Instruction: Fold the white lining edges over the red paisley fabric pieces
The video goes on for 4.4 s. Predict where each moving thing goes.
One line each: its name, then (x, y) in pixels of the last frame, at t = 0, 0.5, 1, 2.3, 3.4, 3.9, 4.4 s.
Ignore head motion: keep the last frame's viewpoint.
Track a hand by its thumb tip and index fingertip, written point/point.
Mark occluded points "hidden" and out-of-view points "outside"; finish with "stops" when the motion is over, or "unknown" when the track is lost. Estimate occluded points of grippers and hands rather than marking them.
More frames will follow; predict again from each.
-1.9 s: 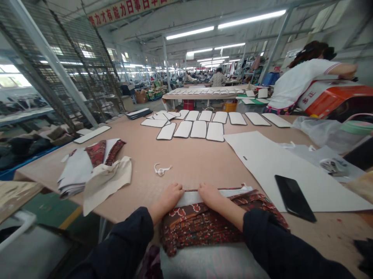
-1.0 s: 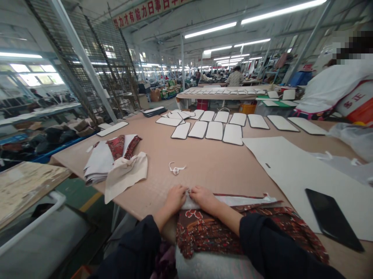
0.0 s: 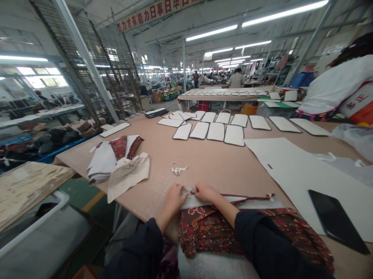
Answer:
red paisley fabric bundle with white lining: (224, 225) (223, 225) (221, 224) (224, 225) (235, 224) (231, 226) (235, 225)
left hand: (186, 193)/(185, 188) (187, 192)/(186, 189) (188, 195)/(189, 195) (188, 193)/(192, 190) (222, 201)/(222, 200) (206, 201)/(207, 200) (209, 198)/(216, 192)
right hand: (197, 194)/(196, 194) (195, 188)/(190, 189) (190, 187)/(188, 190) (192, 191)/(190, 189) (233, 202)/(227, 199) (238, 202)/(233, 201) (251, 201)/(245, 200)

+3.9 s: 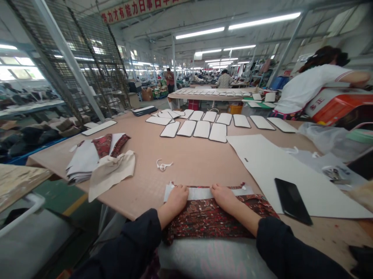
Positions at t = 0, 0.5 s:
left hand: (187, 194)/(188, 194) (190, 191)/(197, 186)
right hand: (216, 194)/(212, 193) (227, 192)/(222, 191)

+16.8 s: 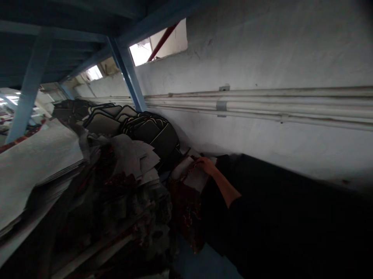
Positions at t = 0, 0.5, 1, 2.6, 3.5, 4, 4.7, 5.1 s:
red paisley fabric bundle with white lining: (188, 194) (190, 193) (189, 188) (195, 186) stops

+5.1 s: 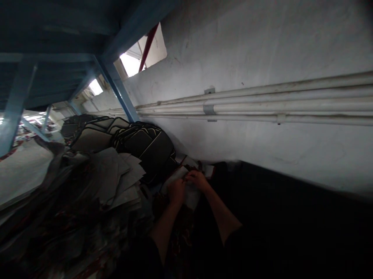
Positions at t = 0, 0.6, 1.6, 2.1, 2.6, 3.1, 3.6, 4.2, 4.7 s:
right hand: (187, 177)/(187, 179) (186, 173)/(184, 177) (187, 176)/(183, 174) (189, 173)/(187, 175) (189, 173)/(188, 174) (190, 172)/(188, 174) (192, 170)/(189, 169) (183, 183)/(180, 181) (182, 183)/(182, 182)

